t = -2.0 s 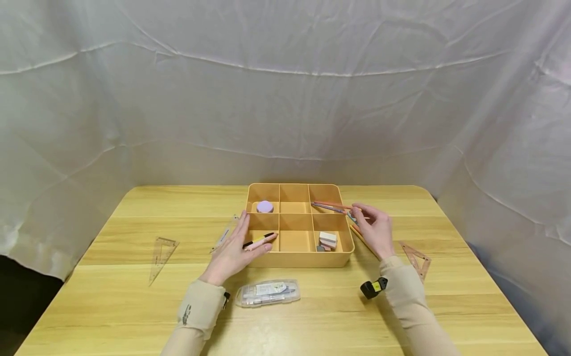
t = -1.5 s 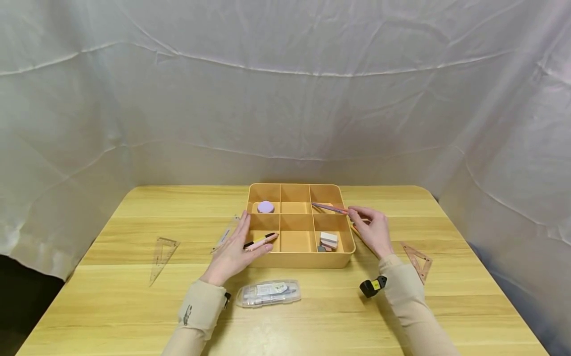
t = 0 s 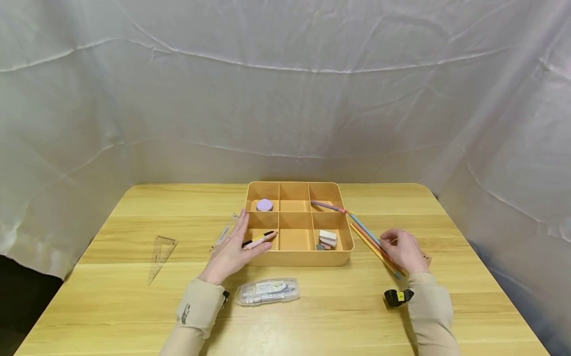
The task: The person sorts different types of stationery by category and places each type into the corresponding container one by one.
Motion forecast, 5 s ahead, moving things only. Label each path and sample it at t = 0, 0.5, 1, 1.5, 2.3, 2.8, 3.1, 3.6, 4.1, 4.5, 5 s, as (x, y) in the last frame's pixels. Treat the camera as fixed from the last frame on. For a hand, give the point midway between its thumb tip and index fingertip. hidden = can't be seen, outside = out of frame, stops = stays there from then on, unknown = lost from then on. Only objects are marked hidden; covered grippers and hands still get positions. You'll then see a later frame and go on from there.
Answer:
light blue pencil: (372, 236) (372, 236) (372, 236) (374, 235) (376, 232) (381, 223) (381, 221) (384, 198) (371, 193) (356, 203) (344, 202)
right hand: (382, 241) (384, 247) (386, 249) (387, 251) (389, 250) (391, 245) (391, 243) (398, 217) (389, 211) (370, 212) (360, 207)

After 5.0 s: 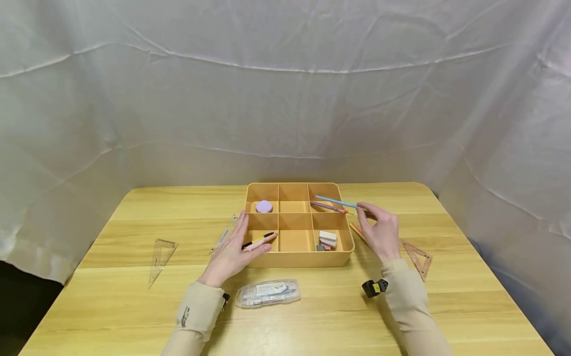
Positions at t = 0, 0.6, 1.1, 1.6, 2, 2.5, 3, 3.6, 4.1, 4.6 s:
coral orange pencil: (359, 231) (359, 231) (359, 231) (359, 231) (359, 231) (359, 231) (359, 231) (359, 231) (373, 247) (374, 246)
right hand: (360, 207) (354, 207) (351, 207) (353, 206) (367, 213) (374, 233) (377, 247) (379, 251) stops

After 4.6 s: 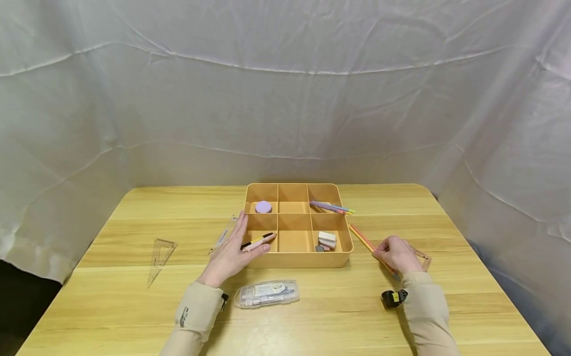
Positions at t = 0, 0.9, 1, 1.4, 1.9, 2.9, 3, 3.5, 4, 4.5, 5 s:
coral orange pencil: (374, 246) (374, 247) (374, 247) (375, 247) (374, 245) (385, 212) (386, 209) (394, 202) (387, 203) (377, 205) (355, 209)
right hand: (378, 255) (378, 256) (378, 256) (377, 256) (376, 255) (389, 219) (391, 217) (400, 208) (397, 211) (388, 212) (369, 214)

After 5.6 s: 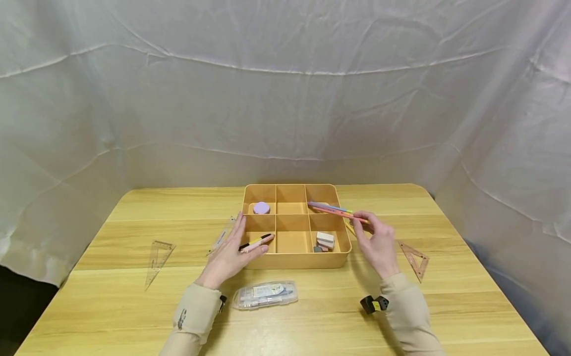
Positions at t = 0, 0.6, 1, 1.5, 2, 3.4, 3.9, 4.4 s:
yellow pencil: (354, 233) (354, 233) (354, 233) (354, 233) (354, 233) (369, 250) stops
right hand: (356, 218) (353, 216) (352, 217) (358, 217) (372, 245) (379, 263) (378, 263) (377, 258)

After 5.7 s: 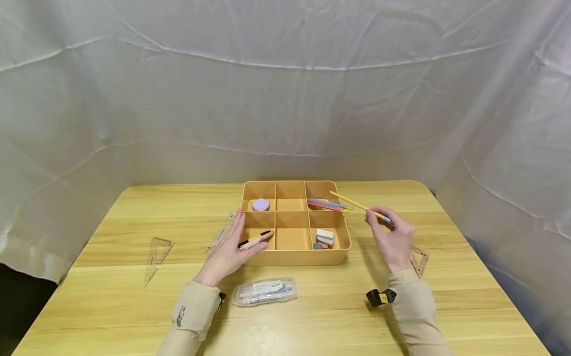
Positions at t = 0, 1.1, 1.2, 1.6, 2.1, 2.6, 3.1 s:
yellow pencil: (360, 206) (349, 205) (349, 205) (334, 202) stops
right hand: (371, 210) (363, 206) (363, 206) (366, 206) (362, 211) (353, 233) unknown

